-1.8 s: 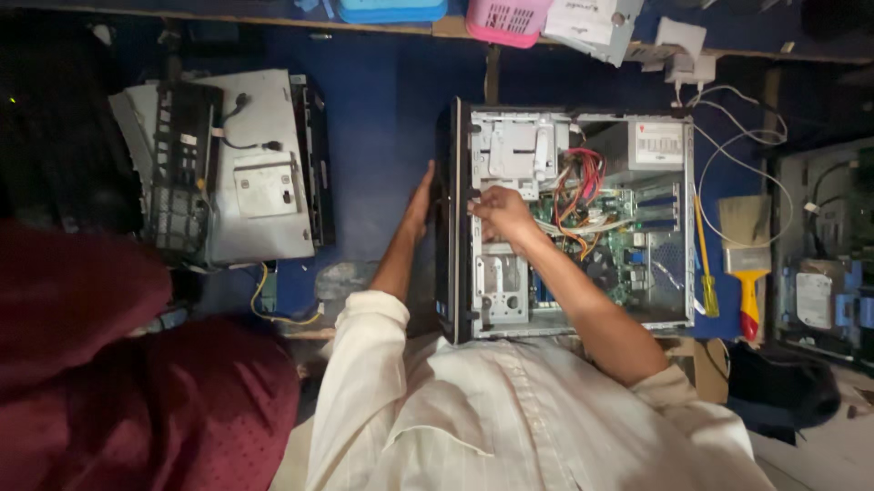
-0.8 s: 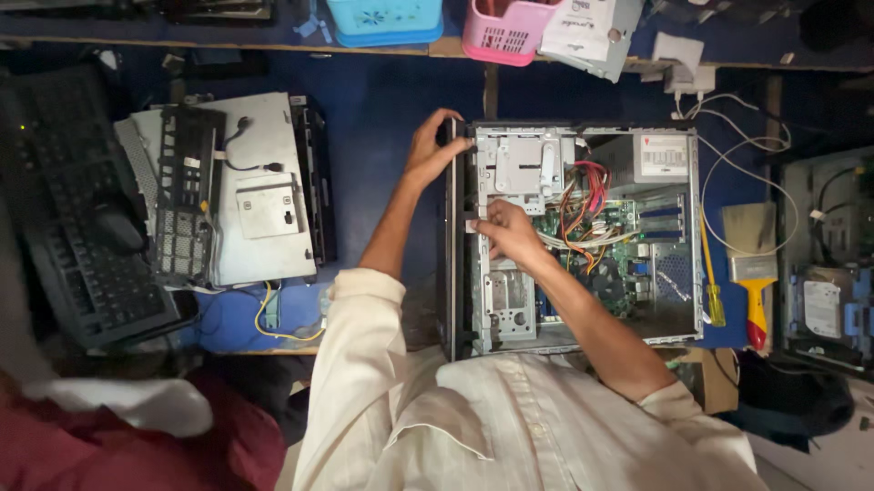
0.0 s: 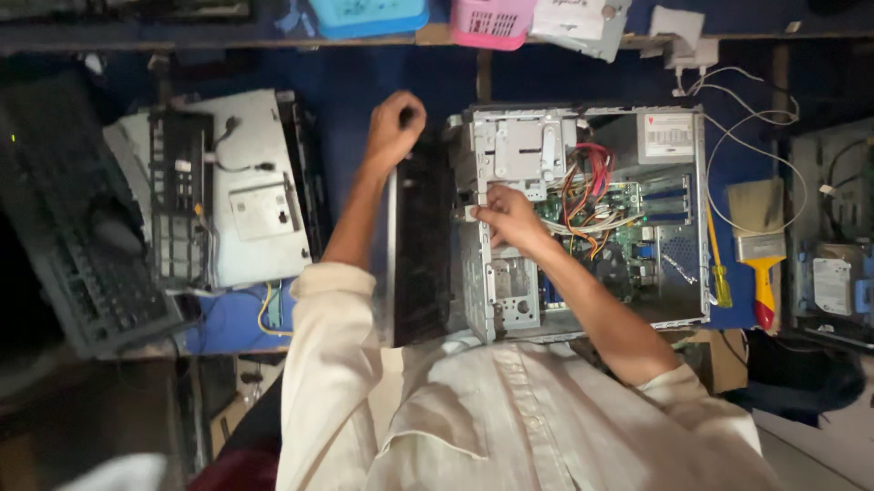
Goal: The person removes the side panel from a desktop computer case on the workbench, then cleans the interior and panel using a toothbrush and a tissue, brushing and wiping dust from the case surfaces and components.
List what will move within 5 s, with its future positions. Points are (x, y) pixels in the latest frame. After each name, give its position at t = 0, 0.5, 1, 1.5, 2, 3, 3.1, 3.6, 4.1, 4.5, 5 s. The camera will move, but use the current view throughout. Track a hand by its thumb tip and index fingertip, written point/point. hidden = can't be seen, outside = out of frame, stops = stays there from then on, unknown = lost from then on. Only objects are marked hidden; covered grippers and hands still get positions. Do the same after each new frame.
black HP case panel: (421, 239) (405, 235) (384, 225) (394, 219) (407, 213) (411, 218) (417, 211) (523, 217) (366, 268) (402, 269) (434, 255)
small black plastic cover strip: hidden hidden hidden hidden hidden hidden hidden hidden (534, 117) (534, 117) (526, 101)
left hand: (420, 112)/(422, 107) (370, 116)/(377, 104) (333, 114)/(336, 96) (404, 209)/(363, 173) (379, 230)/(348, 204) (394, 238)/(383, 211) (365, 242)/(346, 215) (452, 224)/(460, 223) (403, 256)/(433, 259) (426, 272)/(461, 279) (447, 262)/(494, 279)
right hand: (473, 212)/(485, 215) (473, 210)/(487, 211) (474, 205)/(486, 207) (472, 198)/(484, 198) (488, 234)/(495, 215) (409, 197)/(422, 189) (448, 193)/(462, 181) (578, 223)/(559, 210) (444, 377)/(427, 322) (536, 173)/(535, 159) (532, 118)/(536, 96)

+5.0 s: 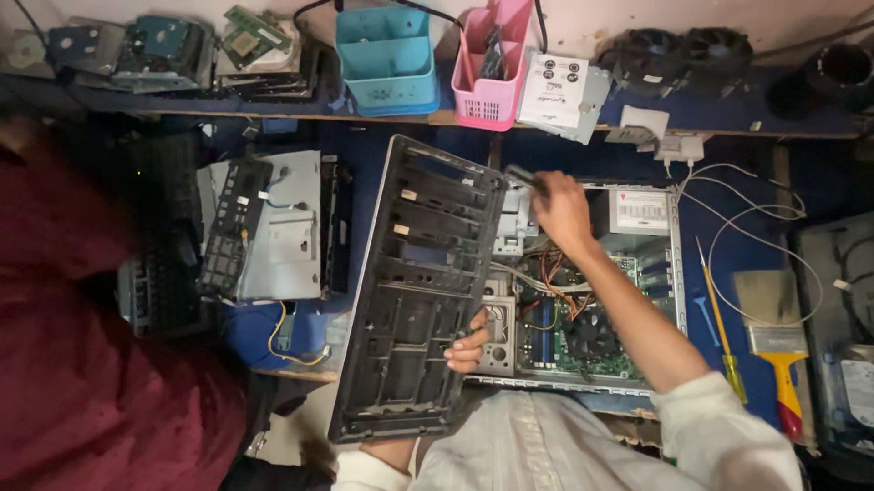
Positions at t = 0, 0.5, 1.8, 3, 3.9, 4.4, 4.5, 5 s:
black HP case panel: (421, 291) (459, 304) (465, 331) (468, 331) (466, 332) (475, 332) (474, 333) (471, 340)
small black plastic cover strip: (526, 179) (555, 189) (597, 273) (570, 267) (554, 267) (556, 262) (556, 262) (548, 266)
left hand: (432, 300)/(473, 321) (444, 292)/(499, 312) (508, 245)/(505, 237) (511, 245)/(505, 241) (514, 246)/(509, 240) (515, 248)/(511, 243) (518, 250)/(512, 248) (520, 257)/(518, 248)
right hand: (536, 195)/(539, 177) (552, 222)/(541, 194) (617, 271)/(601, 271) (593, 273)/(580, 264) (547, 281)/(560, 269) (566, 288)/(579, 260) (567, 288)/(579, 263) (553, 293)/(552, 270)

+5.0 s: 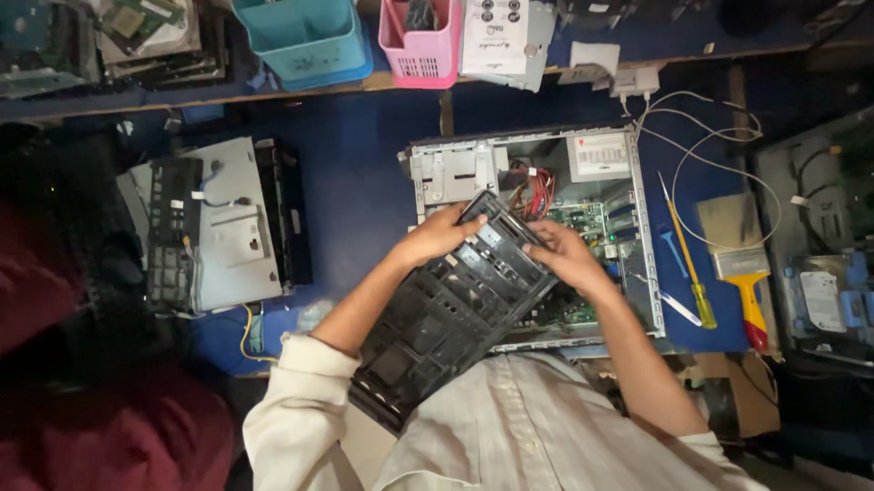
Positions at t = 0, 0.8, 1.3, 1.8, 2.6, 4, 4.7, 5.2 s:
open desktop computer case: (539, 239) (539, 239) (539, 239) (539, 239) (539, 239) (539, 239) (539, 239) (446, 248)
black HP case panel: (448, 310) (454, 317) (434, 312) (440, 236) (507, 253) (715, 239) (701, 234) (687, 222)
left hand: (485, 219)/(483, 209) (483, 227)/(476, 216) (467, 214)/(460, 211) (421, 118)/(427, 119) (481, 287)/(469, 259) (407, 293)/(395, 272) (410, 287)/(415, 286) (440, 285)/(446, 282)
right hand: (523, 250)/(520, 227) (523, 249)/(527, 209) (533, 256)/(534, 239) (488, 271)/(481, 249) (552, 257)/(547, 242) (737, 250)/(761, 232) (754, 218)/(773, 209) (440, 262)/(455, 253)

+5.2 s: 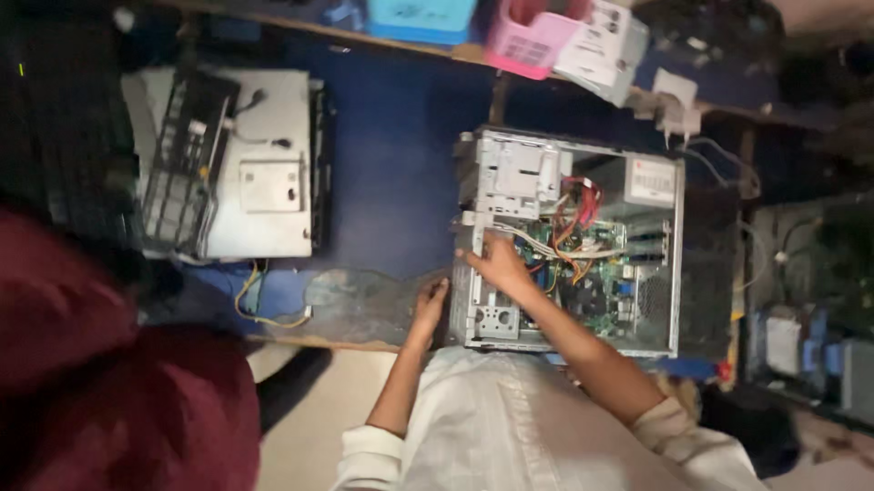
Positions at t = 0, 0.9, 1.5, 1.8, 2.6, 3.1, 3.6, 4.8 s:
open desktop computer case: (571, 245) (494, 231) (518, 231) (534, 233) (616, 259) (597, 257) (556, 261) (534, 279)
left hand: (447, 274)/(449, 271) (492, 243)/(482, 220) (474, 245)/(481, 247) (466, 262)/(458, 253) (468, 299)/(430, 254) (416, 288)/(409, 247) (391, 295)/(373, 256) (476, 306)/(473, 279)
right hand: (459, 251)/(473, 245) (536, 264)/(534, 258) (506, 268)/(503, 262) (490, 265)/(490, 260) (688, 352)/(695, 350) (615, 329)/(625, 316) (618, 308)/(617, 299) (736, 276)/(747, 271)

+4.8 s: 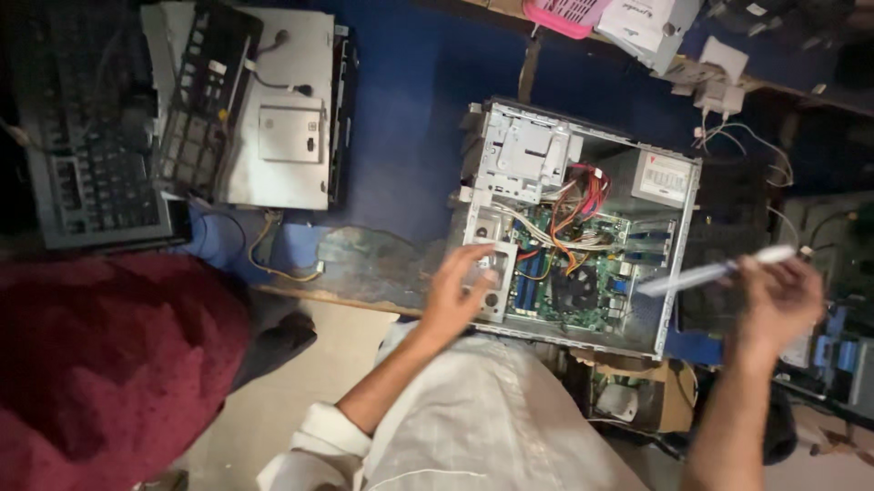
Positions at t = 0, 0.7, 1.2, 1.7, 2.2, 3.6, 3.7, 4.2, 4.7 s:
open desktop computer case: (576, 232) (575, 233) (552, 243) (579, 232) (591, 233) (593, 257) (592, 254) (597, 255) (589, 250)
white and blue toothbrush: (717, 271) (408, 282) (423, 294) (413, 288) (443, 303) (510, 294) (510, 295) (496, 288) (486, 297)
left hand: (490, 274)/(489, 247) (413, 272)/(427, 279) (432, 279)/(448, 296) (411, 267)/(423, 275) (435, 294)/(439, 290) (479, 228)/(493, 207) (479, 227)/(492, 204) (481, 220)/(489, 204) (476, 222)/(484, 205)
right hand: (759, 265)/(772, 260) (465, 240)/(486, 218) (452, 270)/(462, 246) (491, 304)/(494, 275) (510, 306)/(518, 288) (510, 323)/(514, 330) (512, 323)/(520, 331) (497, 319)/(502, 321) (490, 314)/(498, 318)

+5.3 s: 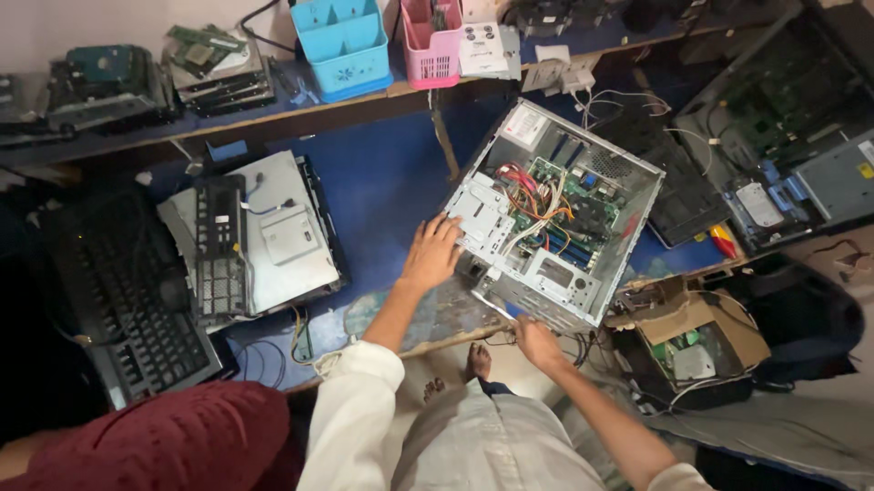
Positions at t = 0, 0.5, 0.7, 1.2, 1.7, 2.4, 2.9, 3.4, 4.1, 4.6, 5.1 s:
open desktop computer case: (553, 215) (556, 207) (556, 206) (556, 208) (555, 207) (554, 207) (544, 211) (526, 201) (535, 208) (529, 202) (530, 203)
white and blue toothbrush: (500, 308) (499, 294) (502, 292) (505, 295) (516, 295) (505, 311) (604, 283) (594, 252) (510, 300) (505, 302) (509, 309)
left hand: (460, 250)/(459, 234) (462, 248)/(461, 234) (461, 247)/(460, 232) (462, 247)/(461, 233) (461, 247)/(460, 233) (473, 259)/(458, 237) (473, 269)/(451, 247) (480, 279)/(453, 262) (468, 270)/(445, 262) stops
right hand: (511, 318)/(516, 318) (514, 310)/(519, 313) (516, 310)/(523, 311) (524, 315)/(533, 317) (530, 315)/(536, 318) (517, 322)/(523, 319) (590, 304)/(596, 299) (599, 283)/(602, 271) (536, 315)/(534, 309) stops

